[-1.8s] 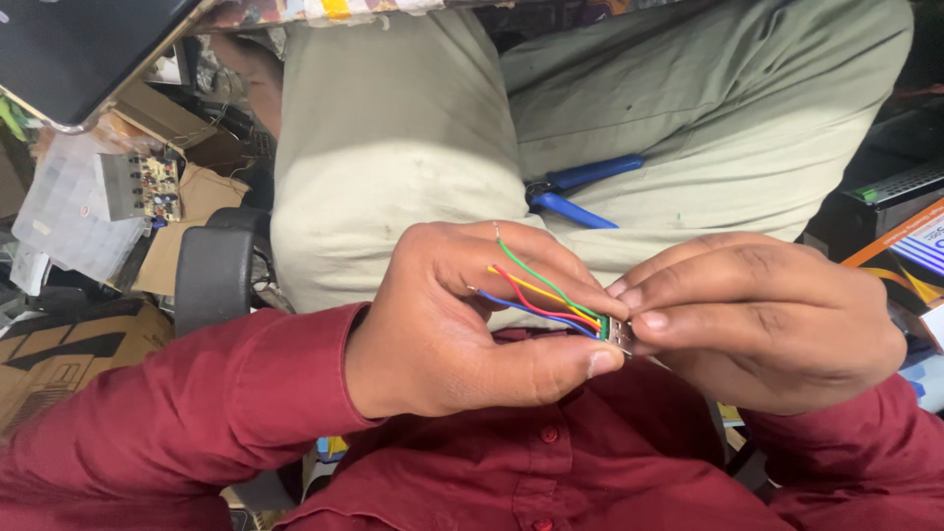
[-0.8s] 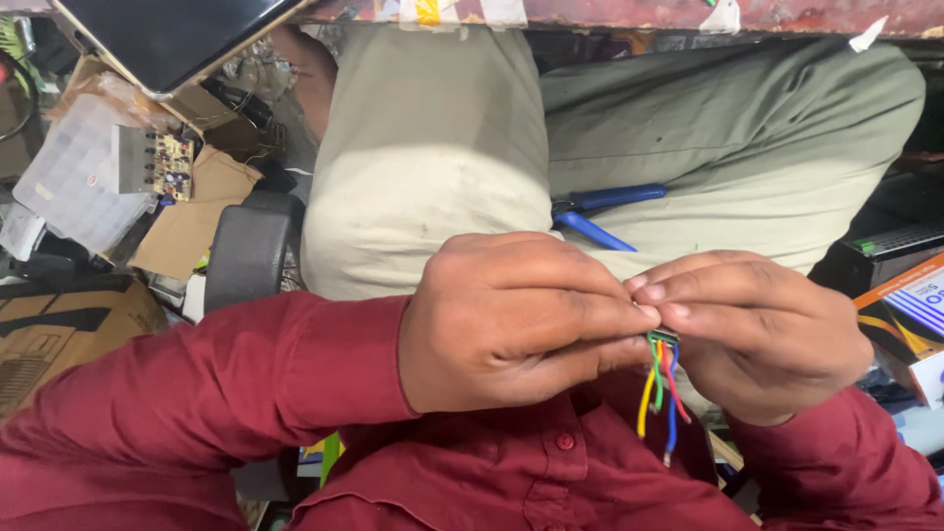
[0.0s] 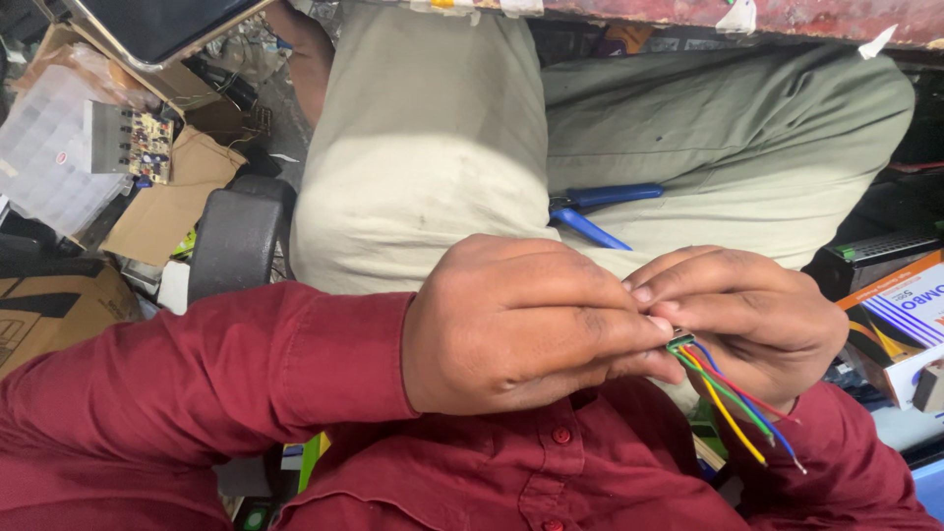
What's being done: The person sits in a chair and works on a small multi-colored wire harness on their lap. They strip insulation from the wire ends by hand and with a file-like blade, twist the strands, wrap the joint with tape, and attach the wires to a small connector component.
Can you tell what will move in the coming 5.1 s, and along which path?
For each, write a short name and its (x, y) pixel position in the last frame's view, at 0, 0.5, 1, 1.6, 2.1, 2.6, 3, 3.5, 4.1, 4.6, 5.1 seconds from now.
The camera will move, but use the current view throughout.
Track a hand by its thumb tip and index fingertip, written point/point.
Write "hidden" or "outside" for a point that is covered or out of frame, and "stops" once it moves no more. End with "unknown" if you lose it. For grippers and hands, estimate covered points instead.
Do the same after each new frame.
small connector with multi-colored wires: (714, 383) (711, 385) (652, 383) (671, 362) (702, 281) (628, 258) (625, 258) (625, 246) (626, 168) (618, 142) (672, 121)
left hand: (664, 388)/(661, 334) (665, 388)/(663, 331) (626, 352)/(665, 338) (618, 336)/(618, 368) (630, 320)/(674, 307) (625, 284)/(633, 258) (629, 281)/(622, 260) (618, 272)/(607, 257) (609, 186)/(608, 173) (594, 162)/(604, 147) (642, 150)/(634, 129)
right hand: (662, 341)/(665, 305) (655, 324)/(664, 299) (656, 299)/(659, 287) (691, 385)/(681, 300) (713, 297)/(763, 251) (640, 274)/(652, 256) (635, 264)/(657, 229) (637, 273)/(661, 208) unknown

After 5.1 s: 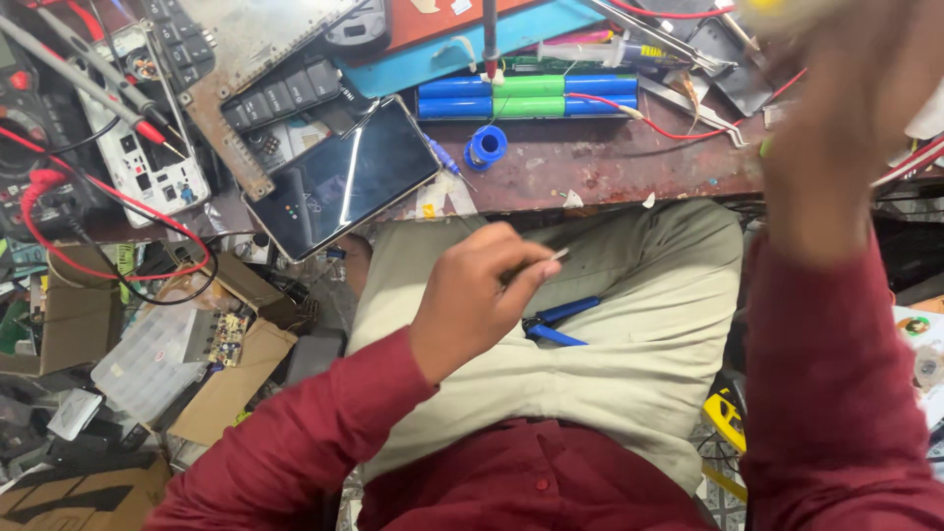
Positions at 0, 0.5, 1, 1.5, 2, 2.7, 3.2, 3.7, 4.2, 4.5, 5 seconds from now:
small connector with multi-colored wires: (556, 255) (592, 175) (577, 180) stops
roll of masking tape: (782, 12) (642, 281) (658, 285) (640, 298) (656, 295) (658, 304) (667, 349) (654, 314) (672, 304) (683, 297) (653, 216)
small piece of masking tape: hidden hidden hidden hidden hidden hidden hidden hidden (636, 322) (617, 306) (496, 195)
left hand: (546, 272)/(542, 263) (592, 195)/(574, 179) (645, 317)/(662, 295) (602, 345)/(615, 315) (626, 319)/(631, 296) (633, 305)/(634, 286) (629, 354)/(639, 342) (639, 315)/(630, 309) (643, 322)/(610, 314) (630, 306)/(594, 298) (534, 197)/(502, 204)
right hand: outside (652, 341)/(653, 297) (641, 342)/(652, 297) (632, 355)/(629, 316) (650, 349)/(653, 317) (678, 342)/(671, 312) (689, 358)/(670, 322) (627, 339)/(644, 333) (631, 340)/(649, 311) (626, 324)/(643, 299) (575, 239)/(615, 212)

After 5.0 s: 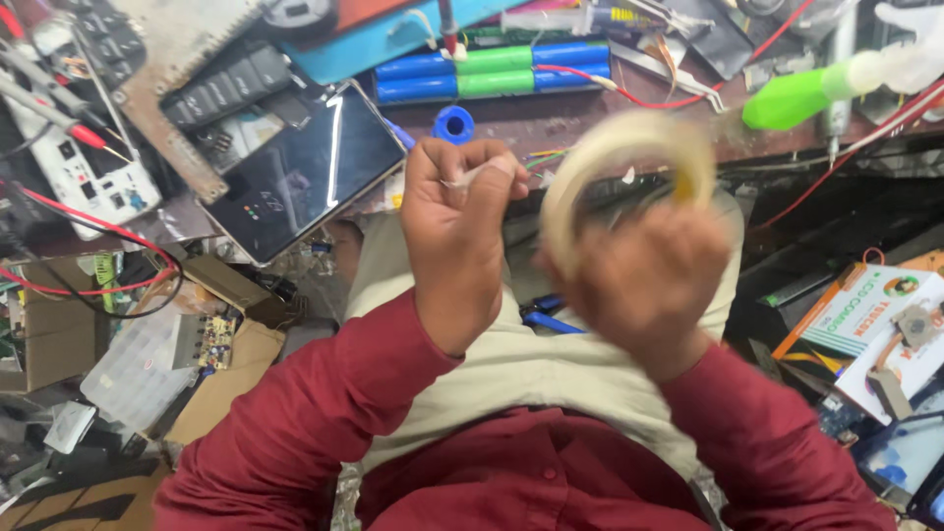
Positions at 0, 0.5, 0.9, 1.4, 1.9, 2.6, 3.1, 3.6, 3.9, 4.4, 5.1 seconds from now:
small connector with multi-colored wires: (543, 156) (543, 156) (543, 156) (572, 151) (575, 284) (599, 300) stops
small piece of masking tape: (465, 177) (561, 199) (595, 242) (652, 219) (616, 298) (612, 289) (627, 296) (624, 298) (625, 296) (622, 305) (618, 291)
left hand: (505, 177)/(472, 186) (540, 197)/(537, 193) (579, 235)/(574, 223) (580, 161)/(579, 141) (571, 287)/(570, 282) (596, 312)/(583, 307) (605, 314)/(592, 304) (600, 314)/(595, 307) (598, 310)/(592, 300) stops
right hand: (548, 219)/(588, 187) (605, 44)/(600, 5) (610, 252)/(609, 231) (646, 240)/(668, 200) (623, 301)/(626, 290) (621, 297)/(624, 286) (629, 303)/(675, 275) (623, 313)/(659, 248) (626, 314)/(665, 242) (619, 312)/(634, 304) (615, 306)/(633, 292)

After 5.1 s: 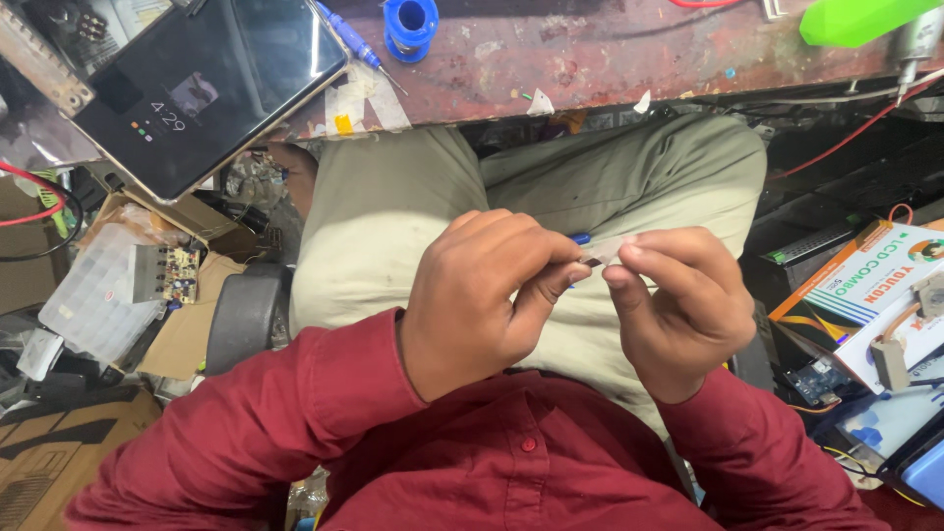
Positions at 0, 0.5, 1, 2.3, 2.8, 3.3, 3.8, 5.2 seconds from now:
small piece of masking tape: (609, 249) (604, 251) (604, 249) (597, 256) (594, 264) (585, 259) (584, 246) (587, 243)
left hand: (583, 273)/(568, 265) (577, 274)/(576, 268) (575, 274)/(569, 269) (549, 278)/(562, 255) (552, 265)/(563, 251) (590, 283)/(597, 237) (564, 243)/(565, 233) (560, 259)/(563, 237)
right hand: (604, 265)/(627, 250) (614, 279)/(621, 245) (629, 272)/(650, 208) (589, 267)/(608, 250) (590, 275)/(599, 251) (581, 270)/(598, 252) (580, 280)/(593, 240) (592, 260)/(590, 269)

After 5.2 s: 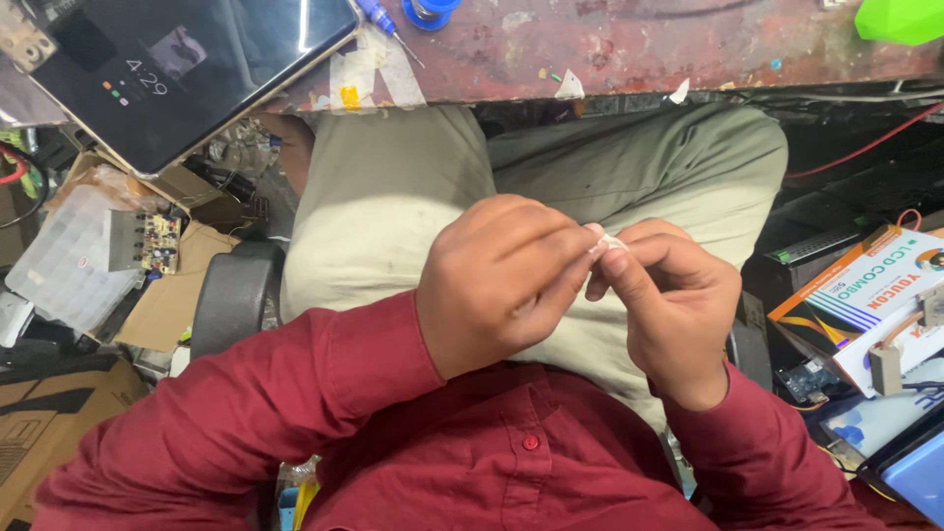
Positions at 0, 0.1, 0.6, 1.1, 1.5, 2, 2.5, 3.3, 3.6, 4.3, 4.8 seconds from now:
small connector with multi-colored wires: (597, 248) (597, 251) (593, 252) (594, 256) (596, 247) (565, 278) (593, 249) (605, 239) (613, 239) (600, 212) (621, 274)
small piece of masking tape: (606, 242) (607, 245) (599, 257) (601, 255) (600, 241) (601, 251) (603, 244) (602, 257) (607, 259) (558, 190) (587, 241)
left hand: (581, 260)/(587, 237) (582, 248)/(589, 229) (588, 251)/(593, 241) (588, 256)/(595, 243) (595, 258)/(591, 238) (583, 255)/(588, 252) (590, 251)/(590, 237) (584, 253)/(584, 242) (592, 268)/(600, 246) (536, 197)/(552, 195) (572, 245)/(588, 249)
right hand: (608, 258)/(603, 266) (613, 263)/(610, 264) (598, 256)/(609, 243) (606, 262)/(602, 249) (606, 250)/(605, 239) (599, 277)/(650, 223) (599, 267)/(671, 215) (606, 251)/(679, 267) (614, 247)/(682, 269) (512, 293)/(529, 259) (576, 265)/(604, 236)

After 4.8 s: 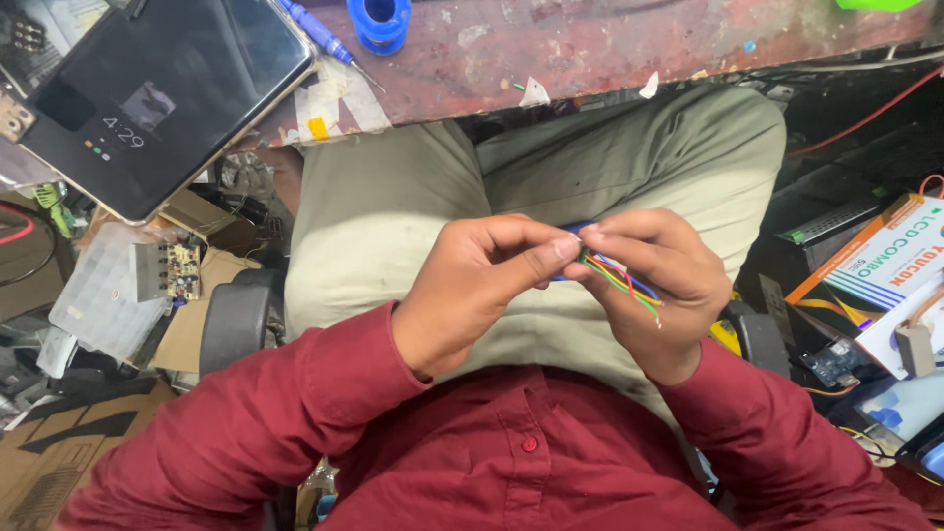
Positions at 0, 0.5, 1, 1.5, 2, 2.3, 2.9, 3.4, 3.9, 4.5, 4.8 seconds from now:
small connector with multi-colored wires: (612, 274) (607, 305) (621, 294) (623, 289) (600, 246) (581, 216) (581, 191) (548, 187) (544, 186) (548, 193) (552, 204)
small piece of masking tape: (575, 243) hidden hidden hidden (563, 240) (552, 211) hidden hidden hidden hidden hidden
small metal connector part: hidden hidden hidden hidden hidden hidden hidden hidden hidden (609, 23) (658, 242)
left hand: (559, 249)/(578, 250) (563, 269)/(583, 269) (573, 265)/(592, 261) (572, 261)/(579, 255) (557, 237)/(565, 234) (537, 211)/(536, 206) (545, 179)/(547, 184) (523, 164)/(528, 150) (520, 167)/(523, 154) (509, 174)/(518, 168) (496, 190)/(514, 179)
right hand: (568, 267)/(592, 236) (573, 278)/(586, 257) (578, 277)/(592, 253) (581, 297)/(610, 243) (622, 260)/(627, 240) (641, 229)/(643, 206) (644, 76)/(650, 38) outside outside (635, 14)/(618, 11) (658, 250)/(657, 233)

